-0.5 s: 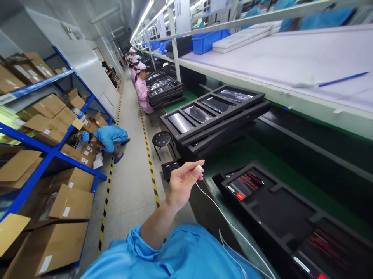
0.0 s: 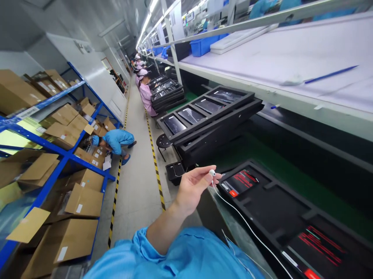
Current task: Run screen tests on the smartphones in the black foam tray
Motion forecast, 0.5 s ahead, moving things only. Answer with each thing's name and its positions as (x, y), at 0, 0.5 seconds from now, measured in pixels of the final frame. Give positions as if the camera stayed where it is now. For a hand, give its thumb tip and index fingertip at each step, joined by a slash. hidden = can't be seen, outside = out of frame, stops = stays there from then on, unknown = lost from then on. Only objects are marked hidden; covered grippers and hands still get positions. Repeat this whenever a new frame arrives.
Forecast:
white wired earphones: (240, 215) (309, 278)
left hand: (213, 175)/(215, 168) (288, 226)/(276, 209)

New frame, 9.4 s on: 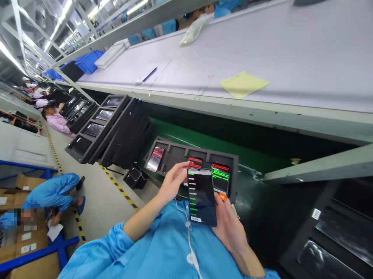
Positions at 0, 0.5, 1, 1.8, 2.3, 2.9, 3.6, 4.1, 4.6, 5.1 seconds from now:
white wired earphones: (189, 232) (189, 232) (189, 232) (194, 226) (198, 226) (193, 222) (193, 220) (183, 215) stops
black smartphone: (202, 197) (181, 192) (174, 165) stops
blue pen: hidden hidden hidden hidden (225, 207) (225, 207) (225, 207) (225, 207) (242, 206) (256, 214)
left hand: (188, 171)/(191, 165) (175, 173)/(188, 183) (174, 152)/(174, 159) (185, 177)/(184, 177) (215, 196)/(213, 204) (190, 188)/(191, 191) (191, 186)/(193, 191) (165, 173)/(166, 172) (146, 158)/(146, 157) (169, 165)/(169, 158)
right hand: (222, 197)/(203, 189) (224, 197)/(224, 190) (217, 188)/(233, 178) (211, 188)/(229, 179) (220, 166)/(224, 158) (192, 160)/(192, 156) (195, 157)/(193, 158) (221, 171)/(223, 166) (235, 201)/(242, 203) (244, 211)/(249, 208)

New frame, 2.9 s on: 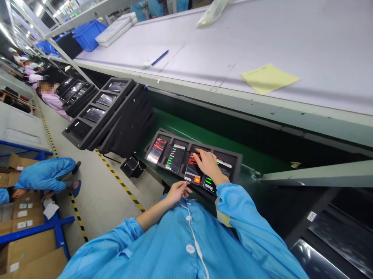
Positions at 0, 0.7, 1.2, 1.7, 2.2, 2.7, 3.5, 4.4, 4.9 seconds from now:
white wired earphones: (189, 213) (189, 212) (179, 207) stops
blue pen: (223, 203) (223, 203) (223, 203) (238, 202) (251, 210) (242, 210) (237, 220) (234, 233) (252, 224)
left hand: (190, 182)/(190, 185) (191, 180)/(192, 185) (166, 166)/(167, 165) (147, 149)/(147, 148) (170, 158)/(171, 151) (148, 145)/(148, 144) (175, 151)/(174, 152) (172, 155)/(172, 150) (188, 151)/(186, 147)
right hand: (194, 155)/(194, 151) (197, 152)/(195, 153) (225, 168)/(226, 163) (232, 197)/(237, 199) (240, 206)/(244, 205) (234, 198)/(243, 201) (228, 204)/(240, 210) (228, 216)/(237, 223) (245, 210)/(253, 214)

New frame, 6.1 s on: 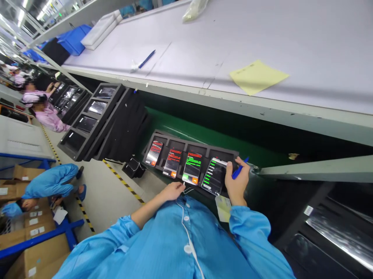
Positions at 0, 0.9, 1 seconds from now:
white wired earphones: (182, 211) (192, 210) (192, 211)
blue pen: (240, 168) (195, 160) (192, 162)
right hand: (229, 164)/(235, 161) (189, 162)/(187, 159) (188, 164)/(185, 160)

